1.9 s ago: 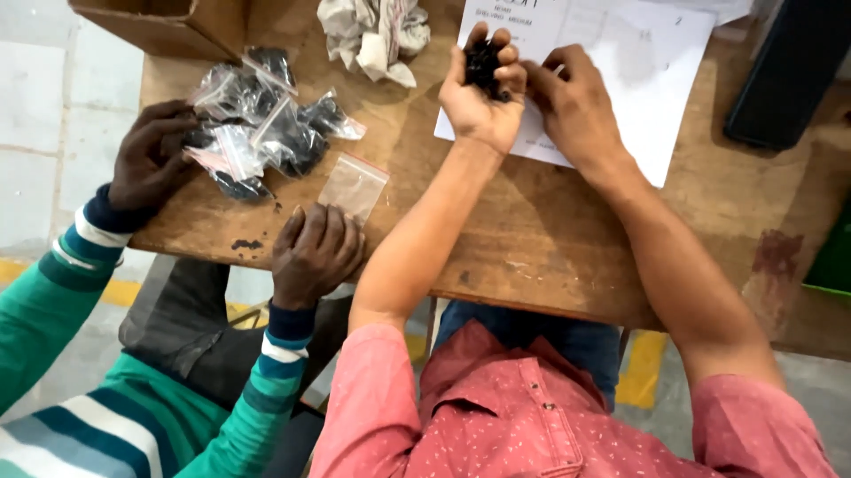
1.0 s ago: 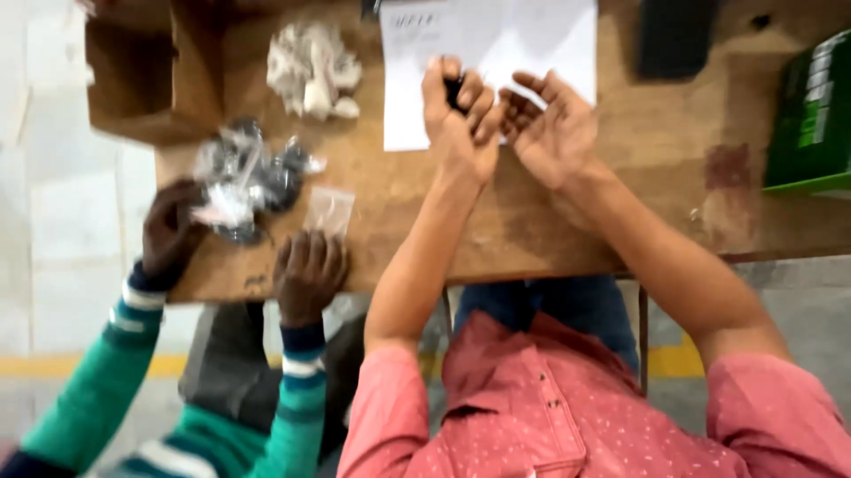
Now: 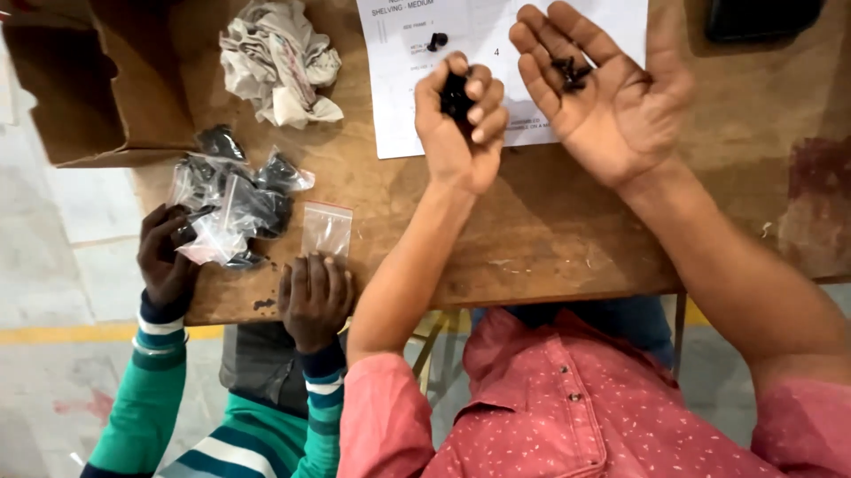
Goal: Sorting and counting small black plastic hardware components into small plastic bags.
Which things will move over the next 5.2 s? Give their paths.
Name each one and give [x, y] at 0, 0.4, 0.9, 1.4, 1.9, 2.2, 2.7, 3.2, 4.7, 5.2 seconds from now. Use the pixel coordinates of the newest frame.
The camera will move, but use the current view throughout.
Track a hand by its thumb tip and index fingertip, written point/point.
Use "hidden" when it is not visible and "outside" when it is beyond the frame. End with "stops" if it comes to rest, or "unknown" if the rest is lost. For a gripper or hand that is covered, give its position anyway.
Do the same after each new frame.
handful of black screws: [456, 100] [495, 111] [498, 117] [512, 116] [497, 123] [503, 117] [511, 120] [516, 125] [475, 112] [470, 108]
bunch of black screws: [570, 73] [588, 57] [577, 70] [545, 92] [554, 92] [556, 97] [551, 97] [552, 95] [549, 92] [540, 95]
left hand: [439, 63]/[456, 73] [482, 94]/[512, 72] [492, 70]/[518, 94] [493, 60]/[514, 130] [492, 101]/[531, 89] [502, 86]/[543, 86] [509, 81]/[553, 73] [518, 87]/[550, 65] [506, 88]/[527, 76] [461, 71]/[504, 69]
right hand: [666, 13]/[555, 17] [718, 15]/outside [698, 25]/[575, 18] [621, 27]/[522, 44] [617, 24]/[529, 45] [618, 33]/[532, 47] [609, 35]/[522, 52] [603, 34]/[521, 58] [660, 38]/[528, 37] [639, 34]/[520, 47]

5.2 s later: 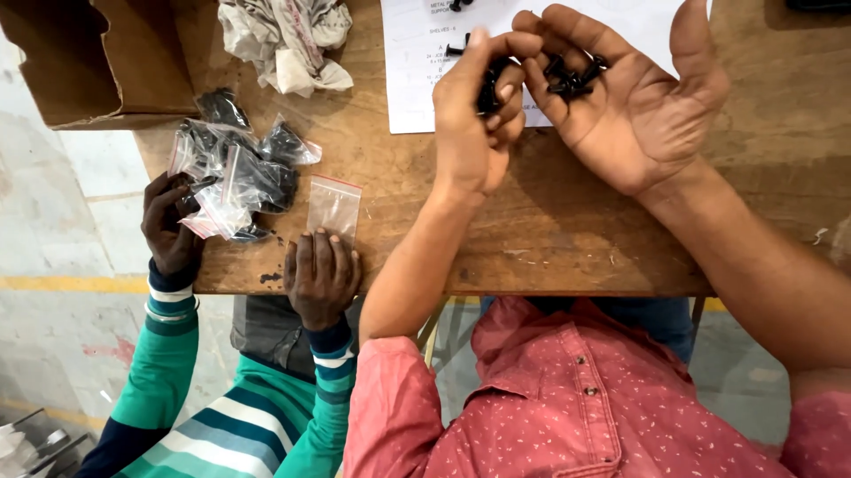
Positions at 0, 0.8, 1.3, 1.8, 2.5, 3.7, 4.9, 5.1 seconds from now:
handful of black screws: [489, 90] [510, 115] [489, 100] [496, 113] [496, 110] [512, 109] [485, 93] [489, 105]
bunch of black screws: [573, 76] [565, 80] [568, 78] [565, 76] [567, 77] [564, 81] [562, 76] [556, 79]
left hand: [481, 46]/[532, 45] [516, 53]/[562, 48] [466, 49]/[512, 78] [494, 53]/[545, 52] [485, 67]/[536, 60] [516, 72]/[559, 49] [471, 57]/[509, 48] [484, 57]/[528, 58]
right hand: [702, 5]/[553, 17] [686, 3]/[550, 43] [683, 7]/[545, 23] [686, 5]/[554, 40] [667, 6]/[546, 26] [645, 12]/[538, 36] [641, 8]/[543, 36] [632, 12]/[540, 49]

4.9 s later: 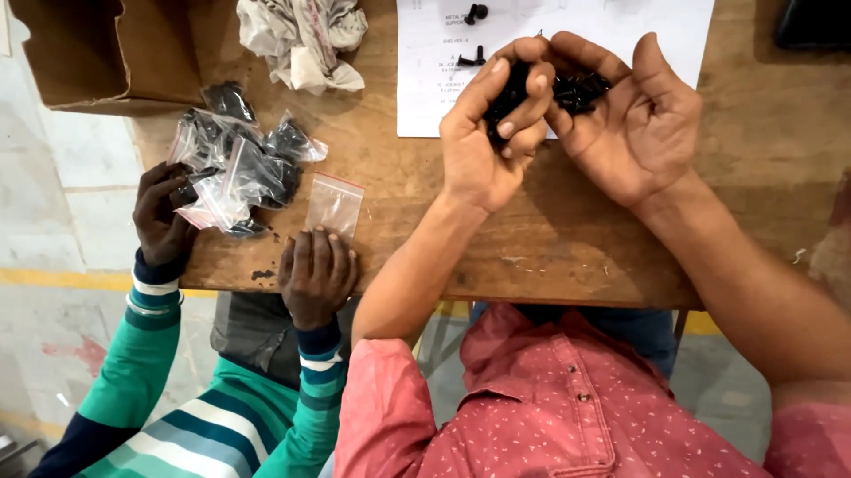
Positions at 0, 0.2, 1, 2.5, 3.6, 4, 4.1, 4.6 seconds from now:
handful of black screws: [507, 101] [511, 112] [523, 119] [528, 97] [525, 115] [520, 118] [512, 116] [513, 116]
left hand: [496, 66]/[534, 60] [511, 65]/[552, 70] [528, 68]/[572, 52] [531, 105]/[568, 54] [525, 101]/[555, 21] [522, 92]/[553, 32] [513, 86]/[537, 32] [547, 103]/[571, 92]
right hand: [657, 33]/[564, 52] [649, 37]/[561, 64] [637, 43]/[565, 63] [631, 50]/[562, 63] [634, 54]/[553, 69] [634, 54]/[557, 72] [638, 51]/[561, 71] [647, 45]/[562, 53]

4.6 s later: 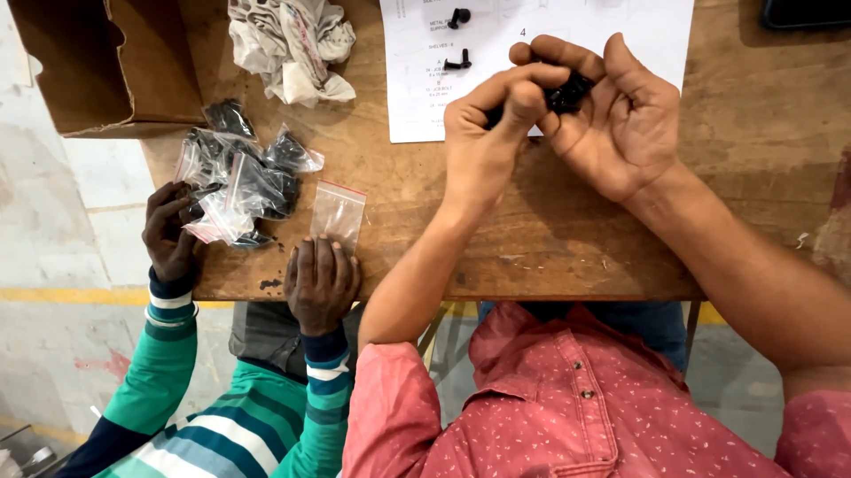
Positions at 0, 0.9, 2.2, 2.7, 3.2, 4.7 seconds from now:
handful of black screws: [495, 114] [507, 103] [517, 112] [522, 109] [512, 113] hidden
left hand: [527, 99]/[552, 86] [500, 66]/[529, 38] [514, 79]/[534, 27] [513, 70]/[540, 31] [497, 67]/[535, 35] [519, 89]/[569, 44]
right hand: [627, 33]/[543, 47] [620, 36]/[544, 65] [603, 45]/[529, 67] stops

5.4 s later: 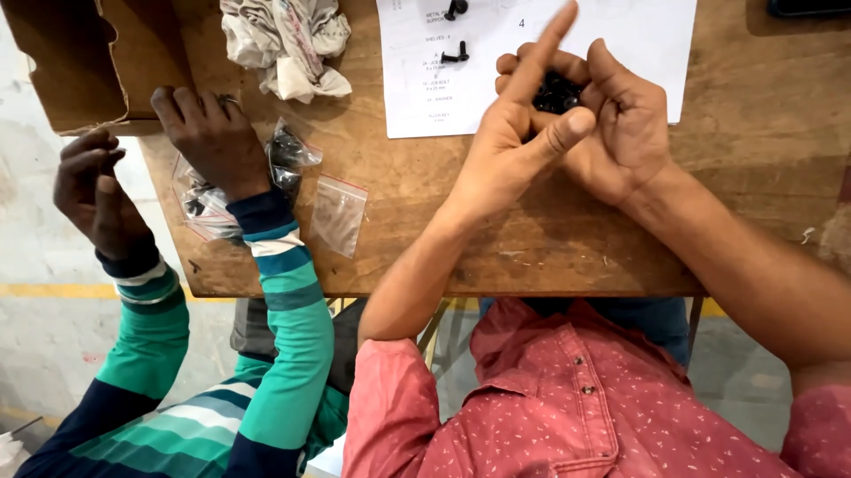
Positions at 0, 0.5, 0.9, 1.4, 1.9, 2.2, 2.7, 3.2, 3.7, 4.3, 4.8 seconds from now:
handful of black screws: hidden [457, 105] [464, 110] [492, 82] [479, 106] [481, 106] [447, 99] [479, 113] [476, 126] [508, 124] [545, 164]
bunch of black screws: [557, 93] [556, 87] [554, 85] [549, 94] [551, 98] [554, 99] [547, 99] [571, 84] [568, 95] [654, 39] hidden
left hand: [570, 118]/[567, 28] [436, 72]/[441, 27] [435, 60]/[455, 29] [458, 77]/[488, 64] [507, 89]/[525, 63] [510, 86]/[529, 69] [402, 79]/[451, 60] [364, 84]/[455, 9] [380, 94]/[449, 27] [443, 76]/[505, 29] [530, 82]/[589, 58]
right hand: [607, 39]/[529, 55] [612, 31]/[533, 50] [612, 30]/[534, 46] [605, 36]/[530, 59] [603, 42]/[541, 74] [602, 43]/[536, 74] [603, 40]/[545, 69] [632, 26]/[547, 46] [625, 42]/[547, 54] [726, 3]/outside [500, 151]/[500, 101]

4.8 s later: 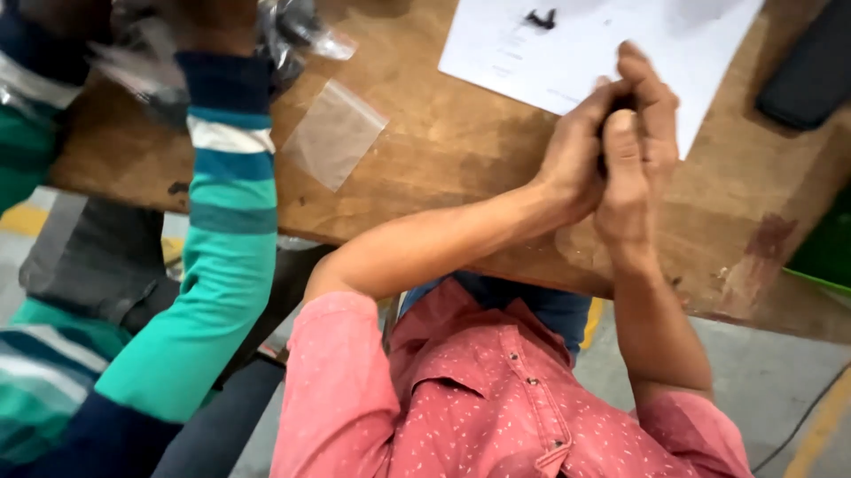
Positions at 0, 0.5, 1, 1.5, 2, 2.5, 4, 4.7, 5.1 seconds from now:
handful of black screws: [605, 157] [602, 126] [599, 95] [595, 63] [613, 83] [606, 84] hidden hidden hidden
small clear zip bag with red strip: [335, 134] [335, 134] [321, 127] [738, 5] [736, 13] [670, 26] [632, 75] [624, 87] [619, 91]
left hand: [603, 84]/[656, 86] [593, 56]/[626, 61] [605, 31]/[608, 85] [615, 10]/[631, 35] [650, 19]/[672, 38] [632, 29]/[641, 41] [637, 74]/[638, 49] [635, 78]/[634, 50] [625, 82]/[620, 64]
right hand: [624, 116]/[622, 76] [507, 117]/[498, 78] [360, 126]/[337, 91] outside outside [700, 27]/outside [651, 56]/[664, 48] [636, 71]/[651, 77] [626, 80]/[640, 91]

